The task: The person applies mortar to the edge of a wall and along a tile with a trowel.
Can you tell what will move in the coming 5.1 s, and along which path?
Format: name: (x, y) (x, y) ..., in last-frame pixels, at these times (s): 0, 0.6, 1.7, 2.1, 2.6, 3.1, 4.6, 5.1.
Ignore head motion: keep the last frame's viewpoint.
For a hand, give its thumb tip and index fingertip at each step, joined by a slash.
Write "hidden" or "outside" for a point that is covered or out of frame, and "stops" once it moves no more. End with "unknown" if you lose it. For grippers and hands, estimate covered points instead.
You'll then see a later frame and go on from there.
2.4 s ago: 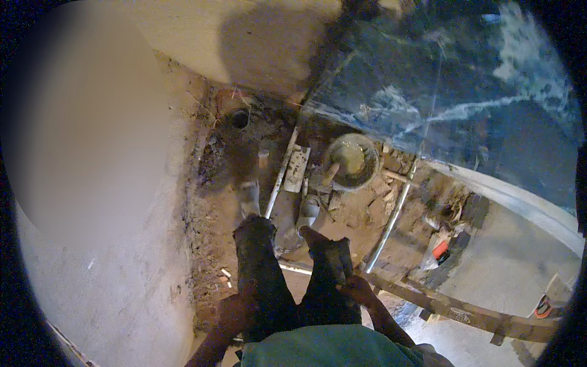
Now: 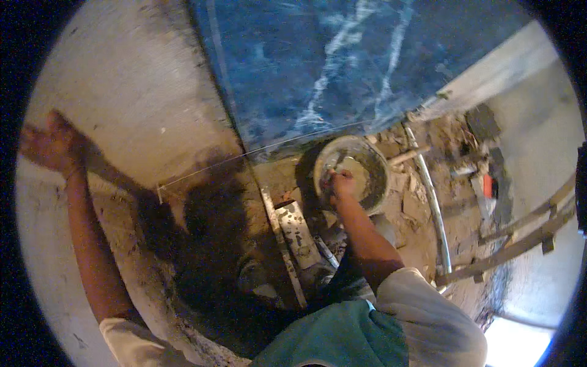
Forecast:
narrow green-handled trowel: (338, 165) (353, 181) (285, 145) (283, 141) (277, 157) (269, 154) (381, 176) (380, 170)
right hand: (337, 167)/(341, 168) (354, 187)/(354, 184) (294, 163)/(291, 166) (290, 158)/(295, 165) (276, 180)/(282, 185) (268, 178)/(276, 187) (380, 188)/(387, 189) (372, 175)/(375, 187)

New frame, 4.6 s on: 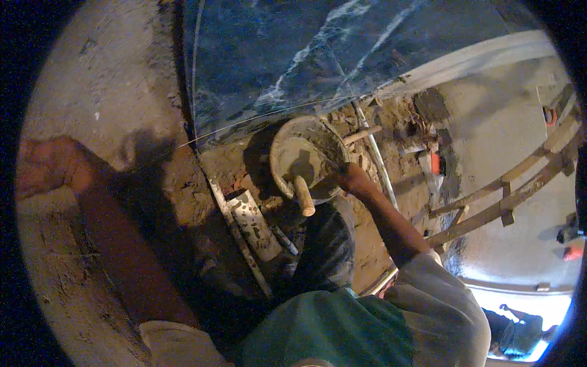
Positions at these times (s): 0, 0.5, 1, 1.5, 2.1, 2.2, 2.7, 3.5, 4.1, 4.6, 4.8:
narrow green-handled trowel: (328, 161) (323, 155) (317, 157) (326, 166) (238, 161) (251, 166) (273, 177) (242, 175) (221, 142) (224, 131) (227, 148)
thin vertical guide string: (196, 60) (196, 60) (196, 60) (196, 60) (196, 60) (196, 60) (227, 17) (255, 28) (315, 15) stops
right hand: (329, 174)/(335, 174) (314, 160)/(318, 172) (309, 160)/(310, 171) (315, 187)/(323, 179) (254, 198)/(255, 175) (264, 201)/(266, 179) (285, 214)/(288, 193) (255, 206)/(255, 188) (236, 172)/(236, 167) (234, 163)/(234, 165) (225, 179)/(228, 181)

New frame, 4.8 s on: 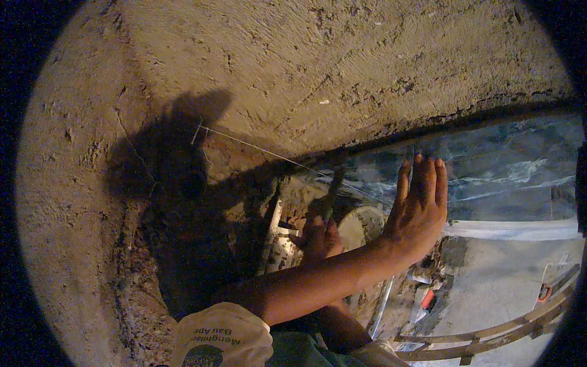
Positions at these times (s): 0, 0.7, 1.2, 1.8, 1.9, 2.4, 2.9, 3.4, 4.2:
narrow green-handled trowel: (333, 195) (328, 189) (327, 189) (339, 191) (336, 220) (368, 252) (355, 240) (354, 225) (362, 241)
thin vertical guide string: (449, 160) (451, 160) (450, 158) (448, 157) (449, 156) (452, 149) (448, 145) (450, 148) (448, 141)
left hand: (436, 205)/(438, 161) (438, 203)/(438, 162) (441, 203)/(438, 159) (436, 197)/(436, 160) (438, 192)/(439, 165) (430, 175)/(434, 155) (414, 176)/(435, 143) (414, 181)/(437, 146) (412, 177)/(439, 140)
right hand: (317, 215)/(312, 217) (317, 204)/(315, 209) (314, 213)/(313, 211) (326, 218)/(323, 212) (328, 236)/(333, 226) (370, 269)/(371, 273) (350, 250)/(354, 249) (351, 239)/(352, 236) (359, 255)/(365, 243)

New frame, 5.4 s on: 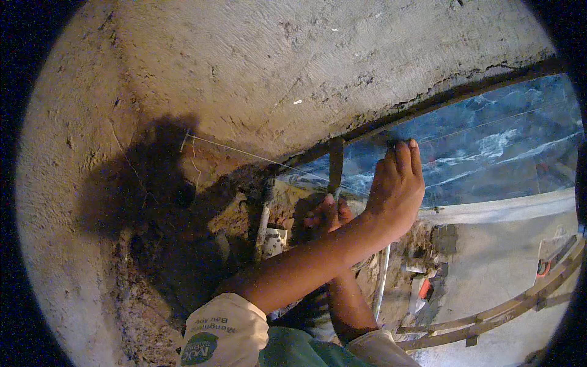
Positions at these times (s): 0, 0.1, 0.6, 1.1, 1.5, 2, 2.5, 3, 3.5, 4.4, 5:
narrow green-handled trowel: (336, 174) (330, 176) (331, 179) (321, 179) (328, 175) (318, 179) (325, 175) (328, 180) (297, 221) (367, 241) (350, 227)
thin vertical guide string: (426, 141) (424, 140) (424, 140) (424, 139) (424, 138) (424, 140) (423, 138) (426, 141) (421, 137) (410, 130) hidden
left hand: (411, 187)/(408, 142) (410, 186)/(407, 141) (413, 187)/(408, 141) (412, 188)/(407, 141) (413, 187)/(407, 141) (412, 186)/(407, 141) (413, 187)/(407, 141) (413, 188)/(409, 142) (414, 175)/(408, 141) (408, 174)/(400, 128) (416, 178)/(413, 134)
right hand: (330, 197)/(324, 203) (322, 199)/(316, 205) (318, 204)/(315, 210) (302, 203)/(306, 197) (308, 199)/(312, 196) (303, 201)/(304, 199) (307, 196)/(307, 192) (301, 199)/(301, 194) (303, 251)/(309, 241) (368, 248)/(372, 249) (354, 239)/(356, 238)

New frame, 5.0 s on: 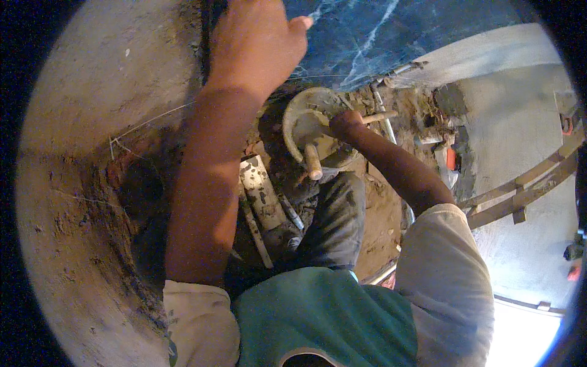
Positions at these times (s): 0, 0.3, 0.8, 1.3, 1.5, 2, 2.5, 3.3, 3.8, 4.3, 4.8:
narrow green-handled trowel: (325, 120) (327, 123) (334, 130) (342, 138) (356, 137) (264, 140) (240, 70) (245, 66) (237, 89) (233, 79) (223, 86)
left hand: (301, 16)/outside (301, 19)/outside (293, 20)/outside (307, 22)/outside (320, 30)/outside (320, 27)/outside (329, 26)/outside (327, 30)/outside (335, 30)/outside stops
right hand: (335, 130)/(338, 130) (338, 136)/(340, 134) (338, 140)/(335, 134) (354, 135)/(357, 131) (380, 137)/(377, 140) (292, 165)/(289, 157) (253, 104)/(254, 100) (256, 86)/(256, 96) (239, 124)/(243, 127) (234, 113)/(236, 117) (222, 113)/(223, 118)

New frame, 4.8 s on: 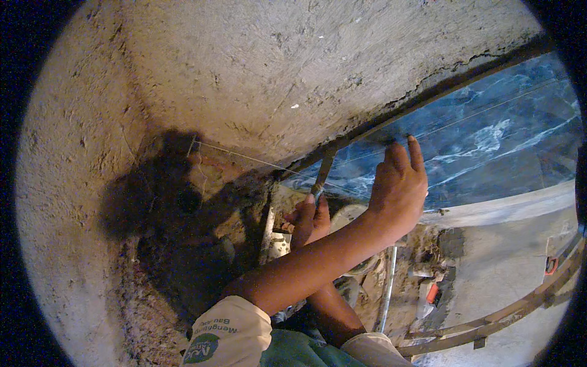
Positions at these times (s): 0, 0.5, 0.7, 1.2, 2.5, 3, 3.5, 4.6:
narrow green-handled trowel: (322, 176) (322, 175) (325, 180) (322, 177) (356, 239) (339, 225) hidden (353, 174)
thin vertical guide string: (421, 136) (422, 135) (424, 136) (420, 135) (393, 100) (401, 107) (411, 122) (422, 133)
left hand: (419, 188)/(407, 140) (418, 188)/(407, 140) (420, 188)/(410, 139) (418, 187)/(408, 139) (391, 157)/(380, 102) (399, 162)/(389, 110) (412, 178)/(403, 129) (435, 177)/(412, 140)
right hand: (312, 197)/(306, 199) (307, 199)/(312, 191) (307, 206)/(318, 200) (307, 203)/(311, 197) (354, 251)/(357, 246) (344, 237)/(342, 231) (353, 249)/(355, 239) (353, 202)/(347, 203)

